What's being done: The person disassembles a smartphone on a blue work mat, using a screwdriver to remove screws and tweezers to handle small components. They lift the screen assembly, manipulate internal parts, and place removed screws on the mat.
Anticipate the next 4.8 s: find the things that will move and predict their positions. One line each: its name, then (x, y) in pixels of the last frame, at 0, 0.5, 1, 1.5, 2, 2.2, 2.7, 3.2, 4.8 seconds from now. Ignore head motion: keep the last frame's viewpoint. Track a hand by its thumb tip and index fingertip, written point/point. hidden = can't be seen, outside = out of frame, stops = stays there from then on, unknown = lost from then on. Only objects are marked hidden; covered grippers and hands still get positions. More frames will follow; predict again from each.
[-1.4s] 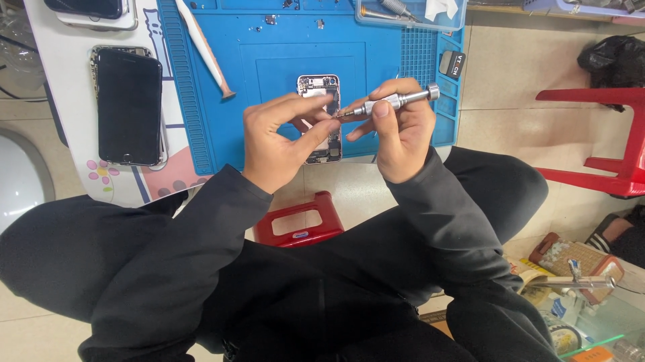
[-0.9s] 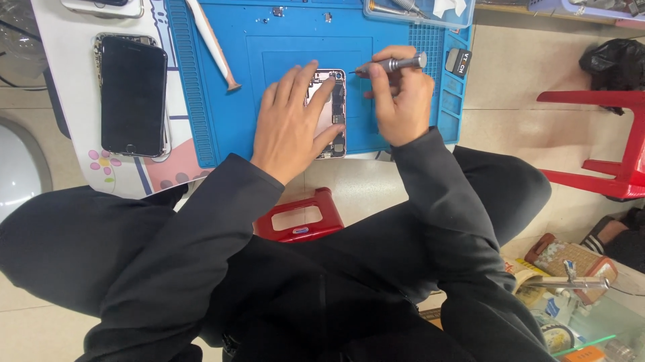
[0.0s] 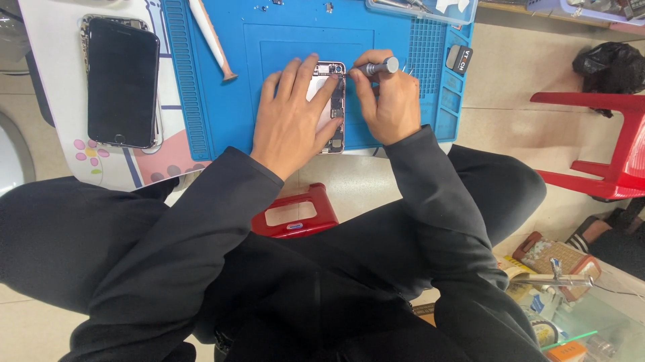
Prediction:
silver precision screwdriver: (375, 68) (371, 70) (370, 64) (373, 70) (361, 75) (362, 76) (374, 74) (396, 66) outside
right hand: (356, 73)/(358, 66) (353, 74)/(356, 66) (346, 63)/(363, 40) (359, 50)/(358, 41) (360, 51)/(350, 49) (361, 54)/(356, 49) (354, 62)/(358, 45) (377, 57)/(392, 35) unknown

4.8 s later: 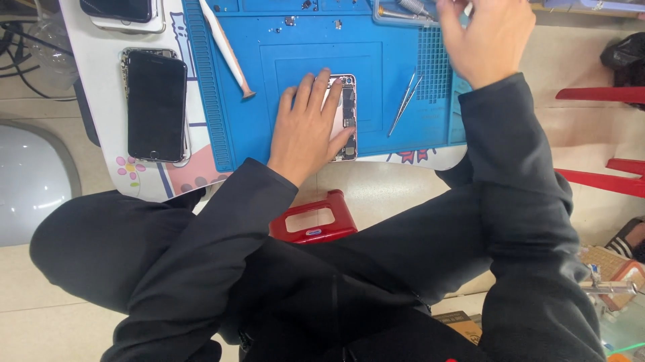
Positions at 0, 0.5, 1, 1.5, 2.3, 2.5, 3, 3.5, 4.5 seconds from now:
curved metal tweezers: (405, 104) (395, 69) (369, 38) (368, 38) (376, 91) stops
small metal bracket: (338, 24) (338, 24) (338, 24) (337, 25) (346, 83) stops

